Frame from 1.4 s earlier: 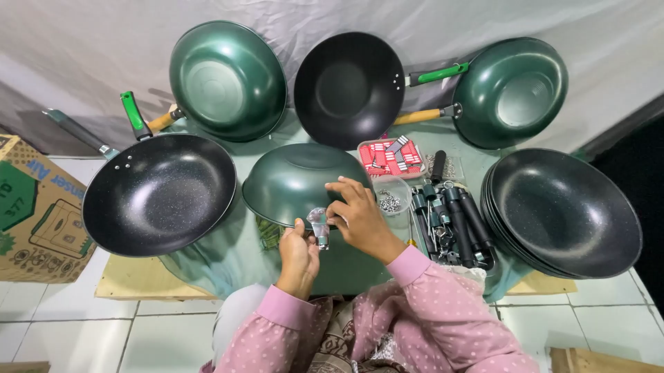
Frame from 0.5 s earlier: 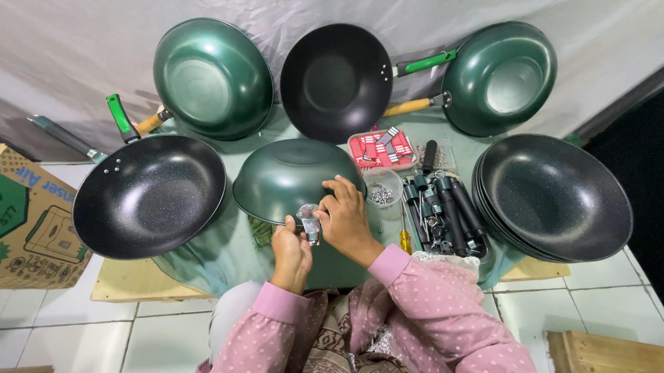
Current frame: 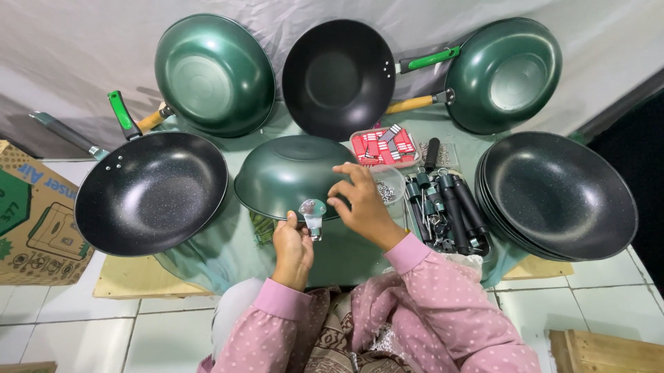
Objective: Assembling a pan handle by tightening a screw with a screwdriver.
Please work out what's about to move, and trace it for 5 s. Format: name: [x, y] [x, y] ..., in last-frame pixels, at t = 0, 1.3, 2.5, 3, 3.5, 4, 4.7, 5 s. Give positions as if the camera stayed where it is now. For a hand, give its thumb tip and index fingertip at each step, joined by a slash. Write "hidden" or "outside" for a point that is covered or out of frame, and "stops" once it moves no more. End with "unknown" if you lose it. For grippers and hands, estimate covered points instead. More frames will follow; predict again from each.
yellow-handled screwdriver: [409, 235] [409, 235] [409, 235] [409, 235] [409, 235] [417, 254] [396, 244] [387, 241]
left hand: [287, 211]/[292, 216] [287, 206]/[294, 207] [319, 183]/[325, 180] [337, 197]/[343, 193] [362, 206]/[366, 202] [396, 248]/[394, 244] [396, 258]/[384, 243] [380, 254]/[375, 237]
right hand: [327, 198]/[332, 196] [348, 214]/[331, 162] [359, 196]/[367, 186] [356, 210]/[361, 202] [387, 189]/[387, 194] [411, 232]/[410, 235] [387, 246]/[388, 243] [381, 239]/[378, 237]

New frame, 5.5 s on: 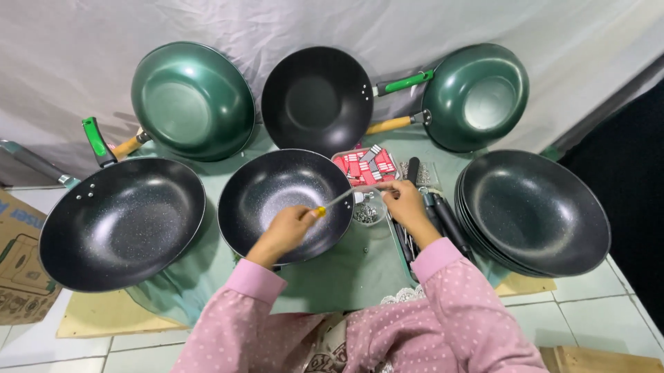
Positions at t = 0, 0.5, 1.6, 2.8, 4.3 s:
left hand: [315, 214]/[316, 216] [305, 219]/[305, 211] [304, 218]/[308, 207] [303, 218]/[307, 208] [303, 215]/[301, 207]
right hand: [383, 196]/[379, 186] [361, 194]/[359, 191] [365, 209]/[361, 201] [362, 205]/[360, 205] [358, 201]/[355, 197]

